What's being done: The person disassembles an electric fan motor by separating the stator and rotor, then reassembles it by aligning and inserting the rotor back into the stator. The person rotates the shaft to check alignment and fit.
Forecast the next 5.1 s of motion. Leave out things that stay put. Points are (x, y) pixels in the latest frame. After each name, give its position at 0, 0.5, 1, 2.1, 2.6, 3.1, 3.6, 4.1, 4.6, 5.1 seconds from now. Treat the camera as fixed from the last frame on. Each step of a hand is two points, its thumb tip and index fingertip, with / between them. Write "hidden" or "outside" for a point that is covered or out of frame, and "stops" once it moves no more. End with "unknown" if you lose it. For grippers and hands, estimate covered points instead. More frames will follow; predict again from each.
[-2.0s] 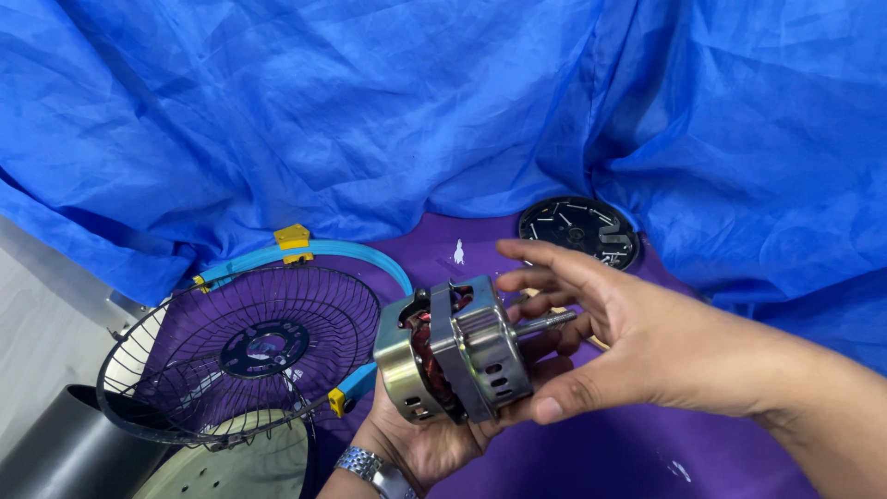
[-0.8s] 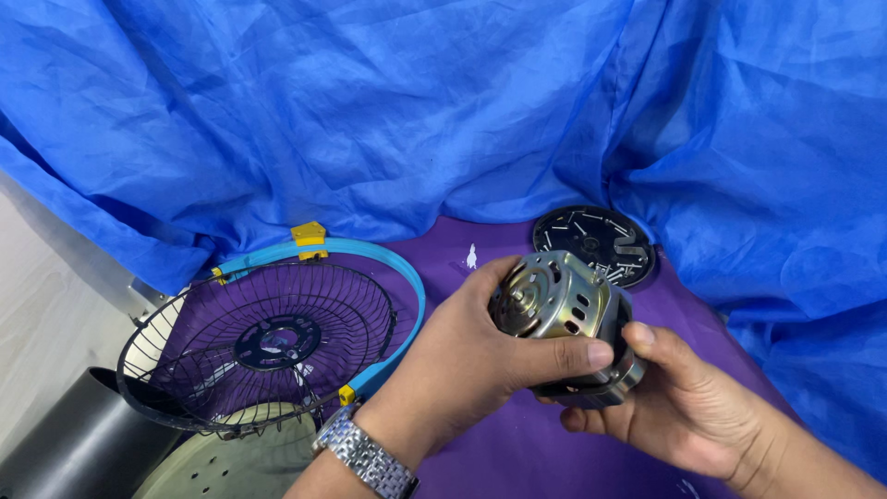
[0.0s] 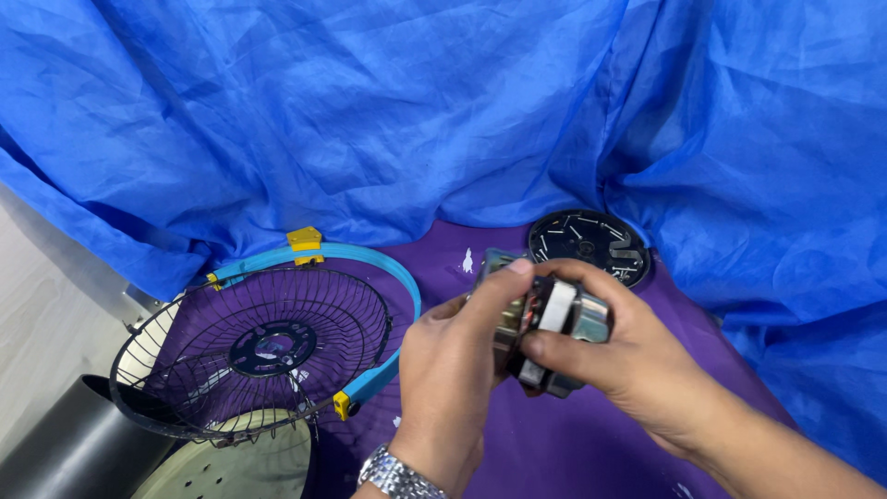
front metal motor end cap: (586, 330) (535, 346) (517, 311) (533, 364) (548, 367) (534, 374) (540, 386) (567, 389) (554, 402) (554, 402)
rear metal motor end cap: (502, 305) (459, 332) (441, 318) (457, 340) (457, 340) (447, 346) (437, 356) (422, 355) (434, 347) (499, 348)
stator with copper windings: (546, 330) (490, 339) (461, 320) (491, 350) (501, 354) (489, 363) (474, 372) (459, 362) (472, 363) (533, 368)
rotor with steel shaft: hidden hidden (533, 306) (564, 361) (574, 374) (536, 378) (503, 381) (488, 362) (502, 363) (500, 367)
left hand: (514, 269)/(528, 295) (456, 289)/(497, 306) (434, 277)/(524, 297) (487, 326)/(507, 338) (492, 338)/(513, 349) (481, 343)/(498, 356) (467, 355)/(480, 373) (450, 336)/(467, 353) (470, 337)/(489, 353) (534, 356)/(522, 360)
right hand: (531, 338)/(529, 280) (506, 360)/(524, 288) (525, 392)/(514, 247) (543, 413)/(534, 320) (570, 318)/(531, 398) (506, 387)/(526, 331) (525, 434)/(531, 339) (549, 424)/(585, 337) (534, 391)/(523, 314) (499, 418)/(494, 334)

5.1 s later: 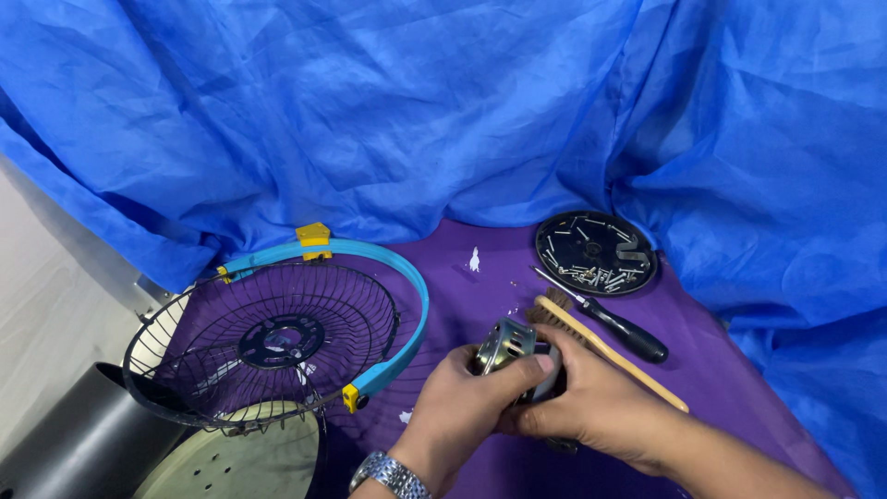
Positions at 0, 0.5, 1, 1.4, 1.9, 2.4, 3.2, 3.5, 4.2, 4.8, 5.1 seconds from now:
rear metal motor end cap: (506, 351) (496, 367) (474, 362) (472, 373) (448, 363) (446, 347) (467, 349) (513, 346) (469, 360) (475, 333) (472, 371)
stator with copper windings: (543, 371) (535, 379) (564, 386) (577, 375) (610, 381) (603, 416) (660, 443) stops
rotor with steel shaft: (506, 370) (504, 374) (501, 378) (499, 376) (476, 360) (470, 333) (498, 346) (536, 394) (538, 402) (584, 373) (614, 375)
left hand: (542, 359)/(529, 363) (516, 339)/(520, 388) (498, 339)/(501, 380) (475, 332)/(511, 376) (445, 319)/(486, 349) (411, 304)/(482, 325) (461, 310)/(514, 340) (525, 354)/(534, 360) (472, 326)/(490, 362) (428, 289)/(521, 315) (475, 323)/(495, 358)
right hand: (506, 420)/(501, 336) (523, 433)/(520, 343) (543, 414)/(549, 372) (552, 399)/(555, 357) (590, 417)/(586, 361) (596, 473)/(605, 372) (607, 338)/(606, 323) (522, 361)/(512, 374) (520, 364)/(527, 403) (565, 331)/(559, 395) (594, 349)/(592, 355)

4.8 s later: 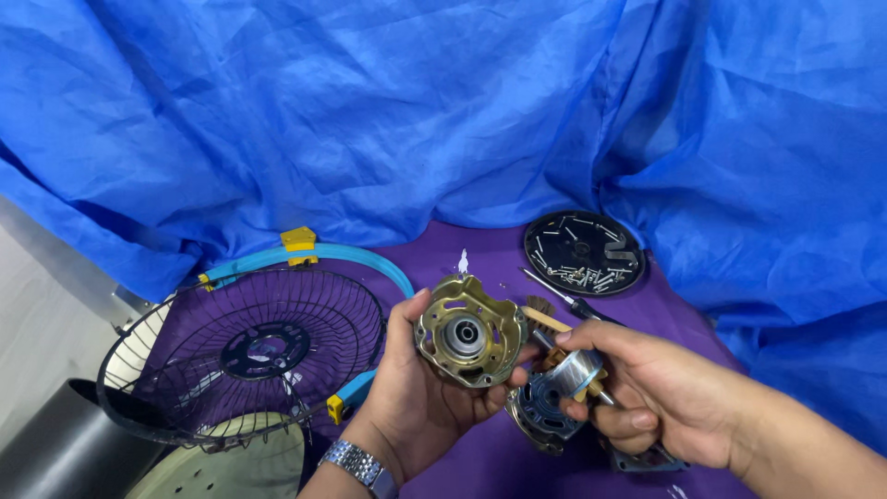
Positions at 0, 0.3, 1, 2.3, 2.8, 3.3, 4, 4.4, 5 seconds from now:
front metal motor end cap: (545, 409) (545, 409) (545, 409) (562, 325) (558, 325) (527, 323) (540, 333) (568, 311) (586, 322)
rear metal motor end cap: (468, 334) (466, 371) (496, 409) hidden hidden (487, 423) stops
rotor with steel shaft: (578, 374) (608, 376) (611, 402) (684, 268) (640, 270) (710, 232) (582, 333) (595, 322) (606, 347)
left hand: (421, 289)/(515, 315) (469, 323)/(488, 358) (509, 455)/(500, 373) (513, 299)/(587, 318) (513, 296)/(578, 321) (495, 294)/(543, 314) (519, 305)/(531, 318) (584, 328)/(539, 295) (600, 362)/(556, 288)
right hand: (559, 331)/(553, 396) (588, 349)/(586, 356) (577, 382)/(583, 389) (670, 276)/(701, 238) (615, 287)/(641, 245) (680, 252)/(756, 187) (565, 362)/(559, 315) (569, 345)/(565, 298) (598, 354)/(573, 323)

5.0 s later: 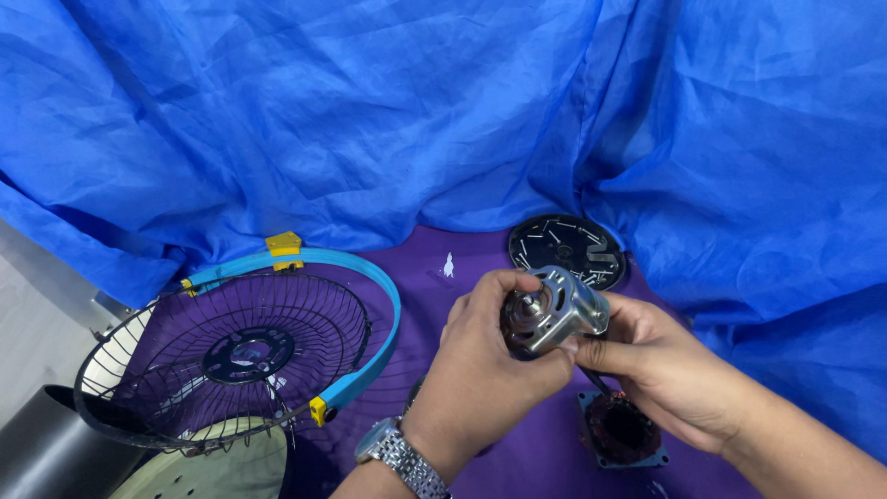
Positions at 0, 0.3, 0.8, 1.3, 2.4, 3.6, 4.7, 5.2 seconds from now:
front metal motor end cap: (552, 310) (509, 297) (488, 349) (491, 351) (487, 328) stops
stator with copper windings: (622, 430) (622, 430) (622, 430) (622, 430) (585, 381) (549, 342) (536, 346) (526, 347)
rotor with steel shaft: (577, 340) (557, 334) (628, 368) (643, 376) (649, 366) (571, 356) (560, 355) (552, 357)
left hand: (569, 353)/(527, 284) (514, 292)/(496, 285) (461, 319)/(457, 333) (456, 330)/(448, 323) (611, 406)/(595, 393) (539, 323)/(563, 349) (524, 322)/(553, 362) (517, 317)/(539, 358)
right hand: (569, 346)/(545, 318) (542, 367)/(538, 330) (604, 369)/(614, 360) (627, 372)/(632, 368) (658, 344)/(641, 356) (571, 350)/(591, 375) (540, 375)/(547, 322) (542, 382)/(570, 344)

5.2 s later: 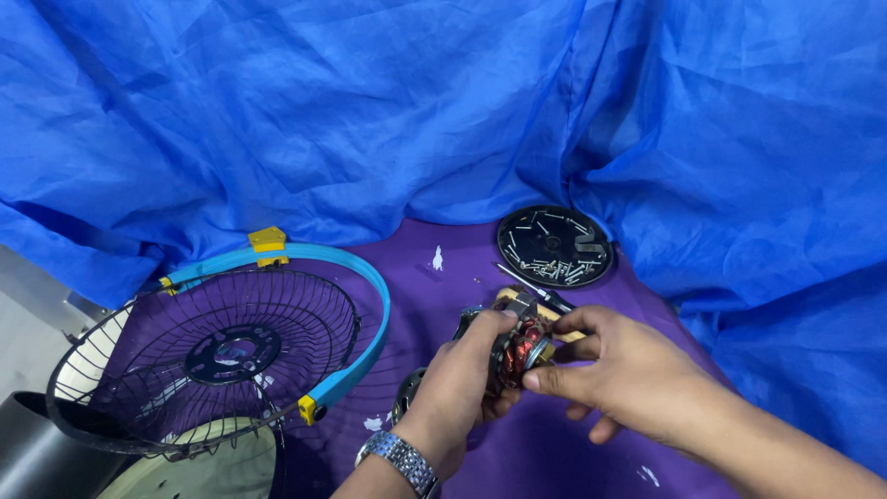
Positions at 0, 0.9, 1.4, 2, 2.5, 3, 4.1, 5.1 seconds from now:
front metal motor end cap: (468, 327) (468, 327) (495, 346) (497, 366) (515, 331) (521, 346) (497, 379) (527, 432)
stator with copper windings: (516, 349) (521, 361) (579, 364) (557, 377) (557, 363) (557, 356) (531, 382) (545, 409)
rotor with steel shaft: (539, 353) (545, 367) (571, 361) hidden hidden hidden hidden (555, 391)
left hand: (504, 315)/(527, 356) (515, 329)/(536, 358) (482, 321)/(461, 325) (487, 330)/(468, 324) (525, 335)/(504, 304) (532, 351)/(529, 325) (513, 348)/(513, 345) (556, 388)/(548, 362)
right hand: (530, 379)/(556, 340) (532, 401)/(554, 314) (544, 384)/(564, 351) (517, 411)/(559, 344) (514, 384)/(552, 365) (520, 396)/(579, 350) (517, 429)/(544, 337) (565, 329)/(560, 355)

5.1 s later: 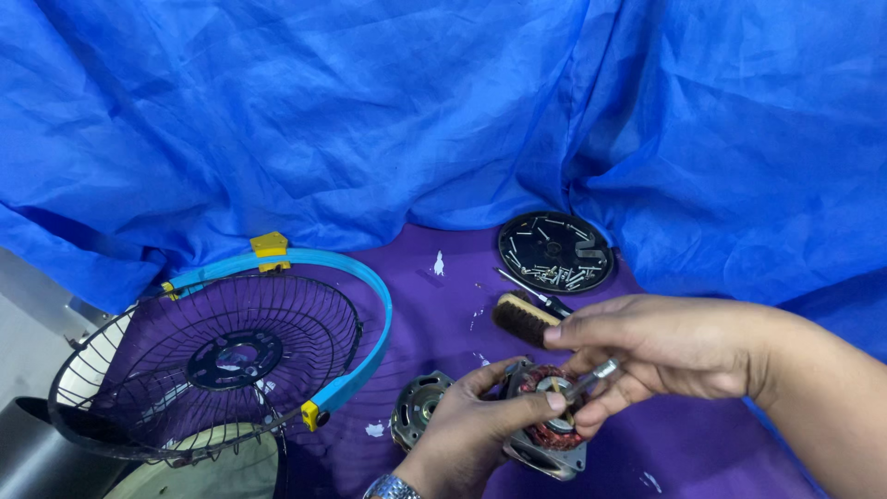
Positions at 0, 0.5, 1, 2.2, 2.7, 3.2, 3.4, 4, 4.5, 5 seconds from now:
front metal motor end cap: (527, 444) (485, 372) (466, 357) (470, 411) (467, 414) (454, 415) (447, 422) stops
rear metal motor end cap: (423, 409) (423, 409) (448, 434) (490, 318) (490, 333) (453, 354) (446, 359) (438, 358) (451, 361) (456, 367)
stator with copper windings: (546, 417) (489, 337) (468, 323) (467, 389) (463, 394) (453, 398) (447, 404) stops
rotor with steel shaft: (556, 399) (488, 319) (473, 308) (470, 372) (466, 377) hidden hidden hidden hidden hidden
left hand: (557, 397)/(549, 369) (474, 313)/(487, 301) (459, 304)/(462, 296) (464, 364)/(453, 358) (458, 365)/(447, 362) (435, 376)/(436, 367) (421, 372)/(432, 360) (434, 336)/(438, 341) (441, 334)/(444, 337) (439, 331)/(439, 337)
right hand: (566, 336)/(561, 362) (530, 413)/(520, 378) (457, 487)/(453, 411) (478, 356)/(507, 285) (470, 367)/(503, 297) (437, 393)/(472, 316) (431, 395)/(468, 317) (437, 379)/(476, 314) (466, 357)/(470, 329) (462, 325)/(455, 327)

